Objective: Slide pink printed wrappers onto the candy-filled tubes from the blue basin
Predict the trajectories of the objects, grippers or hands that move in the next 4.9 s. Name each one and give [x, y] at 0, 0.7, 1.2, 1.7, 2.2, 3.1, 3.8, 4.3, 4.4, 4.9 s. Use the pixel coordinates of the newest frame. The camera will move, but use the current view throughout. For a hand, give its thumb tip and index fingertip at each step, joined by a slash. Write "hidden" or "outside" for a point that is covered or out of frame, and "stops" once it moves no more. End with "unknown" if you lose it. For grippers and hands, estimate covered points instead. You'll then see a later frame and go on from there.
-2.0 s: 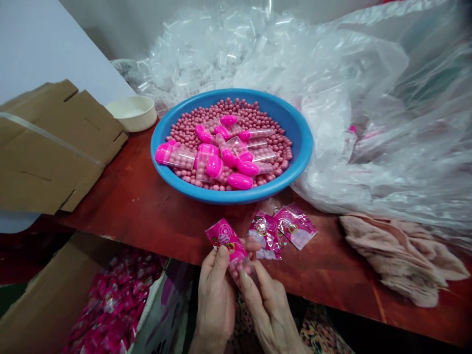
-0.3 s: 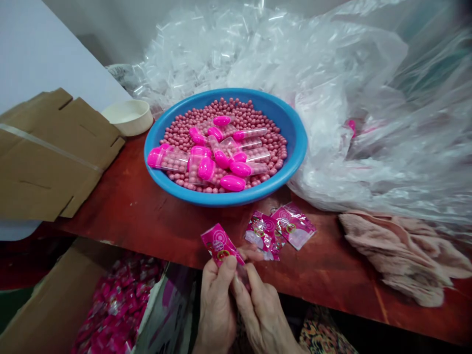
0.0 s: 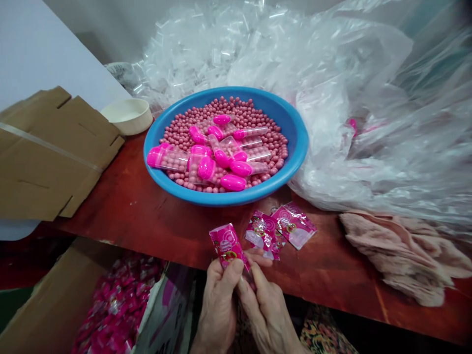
pale pink cloth: [404, 254] [404, 254] [404, 254] [404, 254] [418, 249] [412, 245] [409, 246] [423, 264] stops
pink printed wrapper: [263, 234] [263, 234] [263, 234] [263, 234] [263, 234] [263, 234] [257, 234] [281, 245] [279, 250] [278, 259]
left hand: [238, 257]/[253, 258] [236, 253]/[255, 260] [238, 255]/[261, 270] [230, 266]/[247, 274] [131, 296]/[157, 275] unknown
right hand: [243, 282]/[240, 258] [237, 274]/[230, 295] [236, 272]/[232, 301] [225, 281]/[229, 313] [396, 258]/[406, 234] [428, 255]/[395, 249] [431, 256]/[396, 244] [284, 260]/[277, 259] [282, 261]/[275, 268] [286, 269]/[284, 289]

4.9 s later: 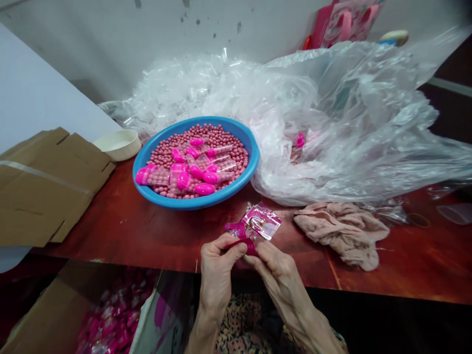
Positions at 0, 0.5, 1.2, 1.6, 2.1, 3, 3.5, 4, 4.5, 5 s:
pink printed wrapper: [246, 246] [240, 243] [225, 231] [195, 239] [191, 238] [215, 237] [213, 237] [220, 231] [227, 227] [232, 227]
candy tube with pink cap: [218, 176] [218, 176] [218, 176] [219, 175] [243, 195] [234, 255] [235, 257] [235, 255] [241, 248] [244, 247]
left hand: [250, 244]/[248, 246] [247, 237]/[245, 235] [226, 234]/[225, 226] [191, 230]/[187, 228] [187, 233]/[179, 229] [215, 225]/[214, 226] [214, 225]/[213, 225] [224, 227]/[222, 216] [232, 232]/[234, 225] [229, 234]/[236, 240]
right hand: [249, 251]/[251, 269] [250, 250]/[247, 258] [237, 237]/[236, 252] [225, 177]/[219, 173] [230, 201]/[227, 191] [237, 255]/[229, 259] [238, 255]/[229, 249] [240, 250]/[233, 248] [242, 245]/[239, 243] [248, 247]/[243, 243]

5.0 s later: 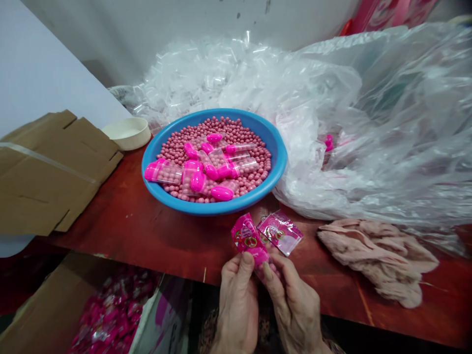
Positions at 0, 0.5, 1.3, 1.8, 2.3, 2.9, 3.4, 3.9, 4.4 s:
pink printed wrapper: [247, 238] [237, 235] [245, 240] [234, 240] [231, 242] [240, 245] [241, 242] [235, 254] [227, 256]
candy tube with pink cap: [261, 263] [251, 263] [254, 270] [249, 267] [248, 268] [260, 271] [264, 270] [254, 275] [247, 275]
left hand: [247, 249]/[252, 255] [240, 246]/[248, 253] [238, 253]/[254, 257] [236, 246]/[245, 251] [232, 251]/[247, 256] [239, 258]/[249, 261] [211, 240]/[215, 228] [222, 239]/[218, 240] [213, 232]/[215, 238]
right hand: [268, 266]/[260, 259] [247, 273]/[243, 272] [248, 276]/[248, 288] [245, 272]/[241, 277] [250, 276]/[243, 276] [255, 278]/[259, 253] [263, 280]/[259, 257] [254, 287]/[253, 256] [250, 283]/[243, 256]

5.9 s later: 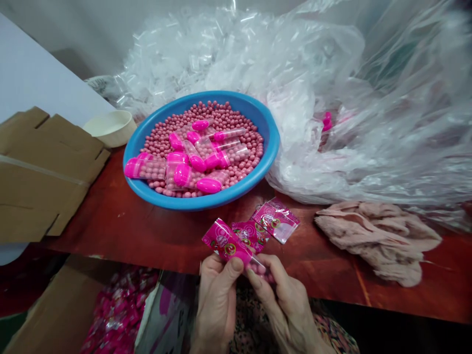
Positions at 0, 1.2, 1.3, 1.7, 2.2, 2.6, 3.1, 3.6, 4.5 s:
pink printed wrapper: [226, 244] [225, 235] [222, 235] [235, 238] [225, 241] [223, 240] [224, 237] [230, 243] [217, 241]
candy tube with pink cap: [251, 265] [244, 261] [243, 261] [251, 271] [243, 272] [245, 264] [244, 262] [244, 270] [236, 262]
left hand: [243, 255]/[245, 253] [225, 247]/[238, 252] [230, 249]/[240, 250] [247, 258]/[256, 259] [239, 255]/[249, 251] [237, 258]/[246, 251] [234, 255]/[244, 249] [232, 257]/[247, 248] [221, 253]/[236, 247]
right hand: [253, 273]/[248, 266] [242, 271]/[236, 281] [242, 275]/[236, 283] [251, 283]/[239, 270] [245, 284]/[233, 284] [244, 276]/[236, 284] [240, 272]/[235, 283] [238, 280]/[227, 277] [239, 269]/[231, 282]

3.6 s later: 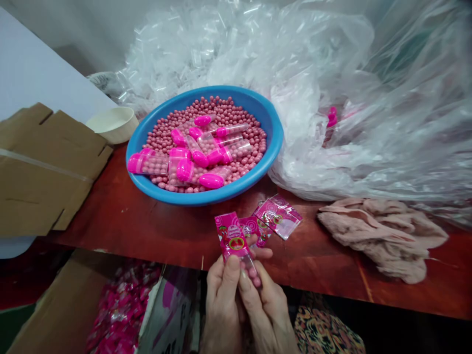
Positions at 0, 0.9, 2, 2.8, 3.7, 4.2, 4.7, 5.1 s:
pale pink cloth: [383, 236] [383, 236] [383, 236] [383, 236] [383, 236] [383, 236] [391, 227] [396, 225]
pink printed wrapper: [232, 238] [219, 236] [225, 237] [248, 235] [250, 255] [228, 262] hidden hidden
candy tube with pink cap: [246, 265] [238, 257] [243, 262] [264, 255] [262, 274] [235, 274] hidden hidden
left hand: [234, 252]/[249, 243] [223, 248]/[238, 243] [229, 240]/[245, 237] [277, 262]/[275, 248] [262, 277]/[274, 270] [239, 286]/[248, 280] [226, 298]/[223, 268] [371, 227]/[376, 230]
right hand: [240, 274]/[229, 272] [241, 263]/[233, 276] [246, 271]/[234, 273] [272, 269]/[256, 254] [256, 290]/[243, 308] [226, 296]/[227, 318] [396, 245]/[377, 230] [411, 240]/[379, 232]

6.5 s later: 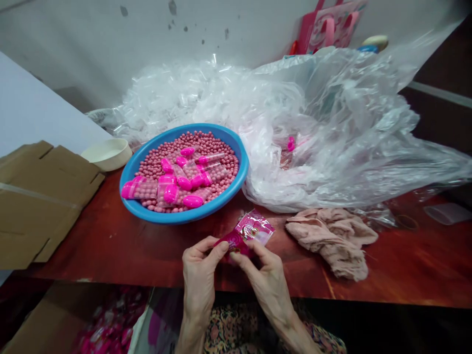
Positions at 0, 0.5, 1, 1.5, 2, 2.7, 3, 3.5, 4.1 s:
pink printed wrapper: [232, 245] [225, 245] [203, 247] [194, 247] [205, 245] [218, 244] [217, 246] stops
candy tube with pink cap: [211, 158] [211, 158] [210, 158] [233, 208] [237, 264] [232, 267] [236, 266] [237, 266] [233, 272]
left hand: [228, 241]/[228, 245] [216, 245]/[216, 242] [189, 241]/[187, 238] [184, 239]/[178, 241] [200, 237]/[201, 237] [221, 240]/[224, 249] [230, 248]/[229, 245] [236, 250]/[246, 248] [231, 252]/[241, 258]
right hand: [236, 250]/[236, 246] [234, 251]/[232, 271] [220, 156]/[212, 154] [224, 218]/[221, 217] [237, 274]/[229, 260] [239, 274]/[224, 256] [246, 279]/[241, 245] [248, 280]/[235, 265] [238, 286]/[229, 288]

